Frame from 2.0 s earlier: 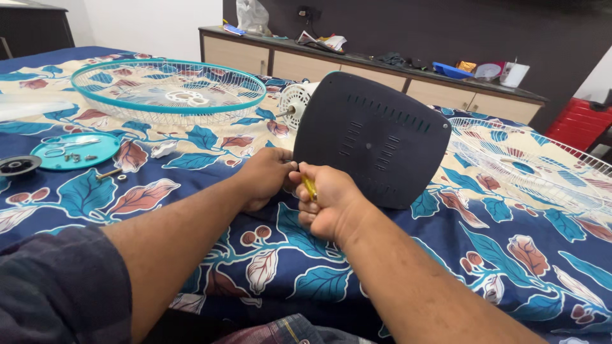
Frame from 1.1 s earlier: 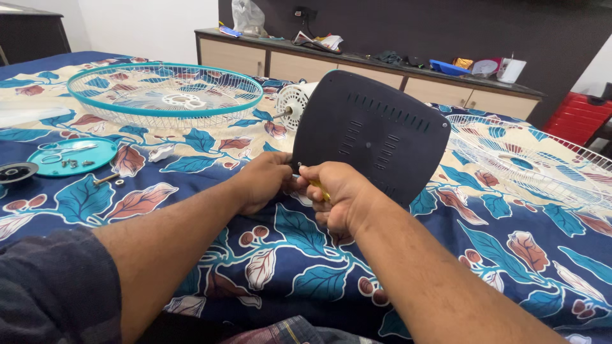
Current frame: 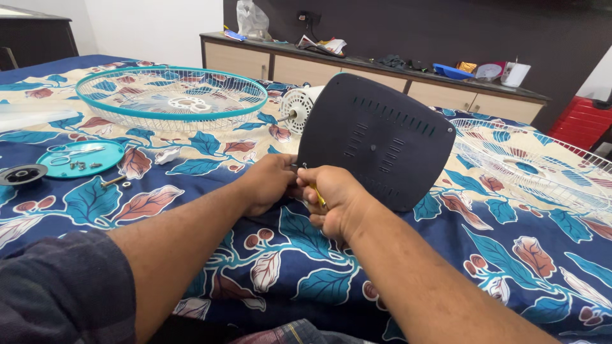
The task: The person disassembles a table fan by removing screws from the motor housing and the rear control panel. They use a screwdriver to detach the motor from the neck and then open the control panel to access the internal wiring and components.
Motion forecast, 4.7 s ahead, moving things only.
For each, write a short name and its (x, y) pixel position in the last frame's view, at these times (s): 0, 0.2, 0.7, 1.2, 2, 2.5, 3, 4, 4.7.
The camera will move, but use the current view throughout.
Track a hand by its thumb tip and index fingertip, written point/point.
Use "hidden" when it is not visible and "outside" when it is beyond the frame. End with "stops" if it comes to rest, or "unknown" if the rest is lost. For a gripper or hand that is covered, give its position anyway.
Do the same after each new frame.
yellow-handled screwdriver: (318, 194) (316, 176) (317, 192) (294, 194) (291, 189) (297, 190) (296, 189) (290, 187) (292, 191)
left hand: (303, 175)/(317, 168) (300, 181)/(316, 164) (297, 170)/(313, 166) (299, 166)/(304, 169) (290, 161)/(294, 168) (297, 164)/(299, 168) (295, 168)/(294, 171) (294, 168)/(296, 171) (291, 170)/(293, 164)
right hand: (304, 171)/(305, 183) (299, 179)/(299, 192) (309, 174)/(307, 187) (297, 179)/(289, 187) (295, 186)/(287, 187) (291, 175)/(287, 188) (307, 186)/(280, 189) (303, 186)/(283, 190) (299, 187)/(280, 194)

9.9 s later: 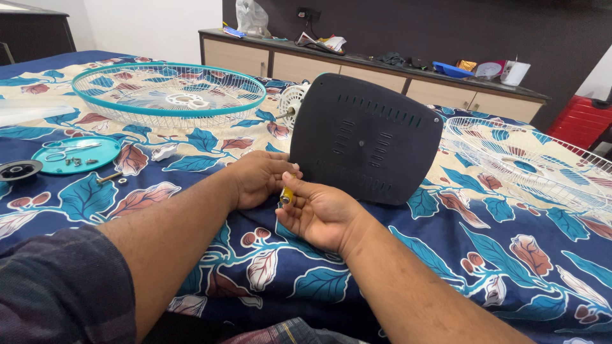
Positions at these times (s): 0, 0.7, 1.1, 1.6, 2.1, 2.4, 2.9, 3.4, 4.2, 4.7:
yellow-handled screwdriver: (287, 192) (289, 190) (288, 187) (283, 187) (423, 158) (446, 169) (429, 164) stops
left hand: (292, 165)/(290, 160) (292, 163)/(296, 160) (291, 167)/(294, 166) (292, 167)/(295, 162) (294, 175)/(284, 160) (299, 170)/(281, 159) (297, 161)/(282, 163) (292, 158)/(281, 170) (177, 148)/(167, 155) (157, 162)/(143, 160)
right hand: (289, 174)/(284, 185) (293, 170)/(284, 183) (293, 178)/(289, 182) (289, 185)/(284, 185) (394, 153)/(398, 163) (431, 150)/(429, 169) (421, 150)/(413, 173) stops

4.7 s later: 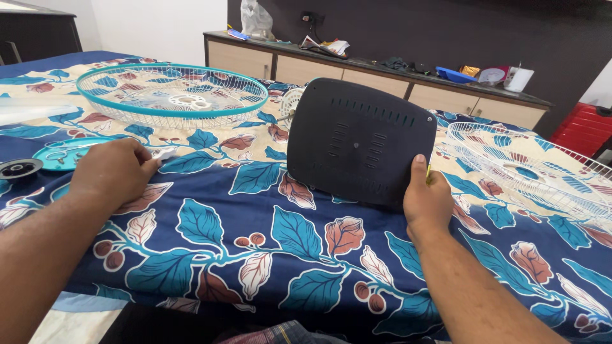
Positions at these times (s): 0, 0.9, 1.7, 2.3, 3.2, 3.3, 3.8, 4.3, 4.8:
table fan body with black base: (357, 142) (358, 142) (356, 137) (327, 139) (334, 134) (338, 136) (329, 142) stops
yellow-handled screwdriver: (428, 170) (429, 172) (429, 172) (399, 175) (369, 163) (381, 161) (394, 160) (399, 158) (399, 158)
small silver screw: (430, 118) (430, 118) (430, 118) (430, 118) (430, 118) (430, 118) (430, 118) (408, 118) (408, 120)
left hand: (158, 164)/(144, 161) (182, 167)/(150, 154) (304, 178)/(297, 161) (286, 162)/(258, 141) (332, 128)/(305, 54) (353, 136)/(359, 54) (363, 164)/(380, 98) stops
right hand: (420, 157)/(412, 181) (421, 157)/(411, 181) (414, 156)/(412, 176) (376, 172)/(389, 186) (364, 170)/(362, 154) (372, 165)/(368, 155) (391, 151)/(382, 163) (400, 147)/(390, 160) (399, 145)/(391, 158)

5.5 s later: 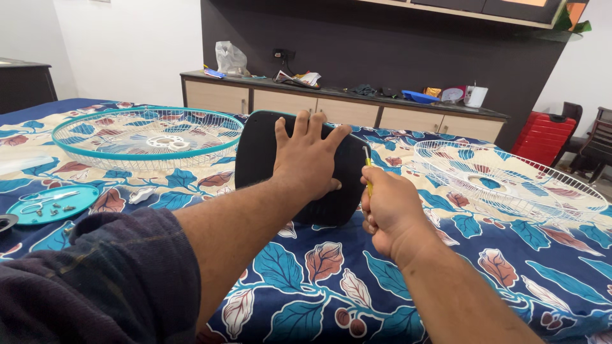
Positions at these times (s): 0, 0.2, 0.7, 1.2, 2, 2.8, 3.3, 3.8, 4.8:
yellow-handled screwdriver: (369, 180) (369, 180) (371, 170) (369, 169) (373, 159) (379, 174) (371, 166) (372, 169) (357, 155)
left hand: (336, 188)/(345, 127) (337, 188)/(345, 127) (336, 185)/(345, 129) (335, 183)/(348, 130) (331, 169)/(348, 129) (339, 179)/(348, 126) (338, 178)/(348, 126) (323, 168)/(346, 124) (358, 175)/(359, 164)
right hand: (367, 169)/(363, 182) (366, 168)/(362, 182) (375, 157)/(360, 165) (373, 156)/(362, 163) (368, 162)/(363, 175) (379, 161)/(364, 170) (376, 153)/(359, 154) (367, 147)/(367, 160) (358, 167)/(372, 130)

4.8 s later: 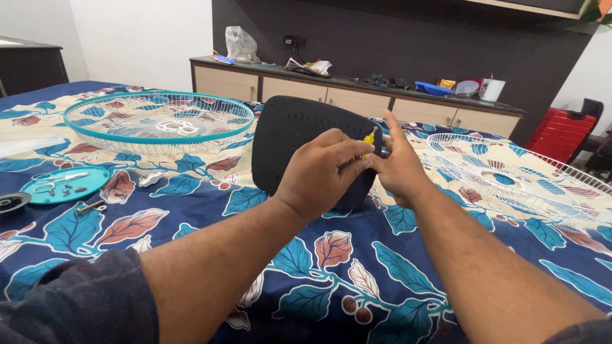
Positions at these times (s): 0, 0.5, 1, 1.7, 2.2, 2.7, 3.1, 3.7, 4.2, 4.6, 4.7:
yellow-handled screwdriver: (368, 141) (362, 139) (365, 141) (369, 144) (369, 152) (369, 152) (369, 150) (368, 151) (342, 154) (229, 151) (232, 158)
left hand: (368, 162)/(369, 151) (368, 140)/(353, 140) (367, 133)/(364, 146) (363, 142)/(378, 146) (361, 143)/(378, 156) (364, 141)/(380, 151) (361, 136)/(380, 144) (363, 131)/(384, 145) (333, 127)/(354, 150) (244, 158)/(236, 147) (243, 169)/(236, 152)
right hand: (366, 155)/(382, 118) (365, 161)/(373, 126) (365, 165)/(374, 127) (369, 155)/(373, 124) (370, 160)/(375, 123) (369, 160)/(375, 123) (370, 161)/(376, 125) (369, 161)/(374, 125) (360, 160)/(379, 119) (361, 136)/(378, 126) (362, 133)/(376, 124)

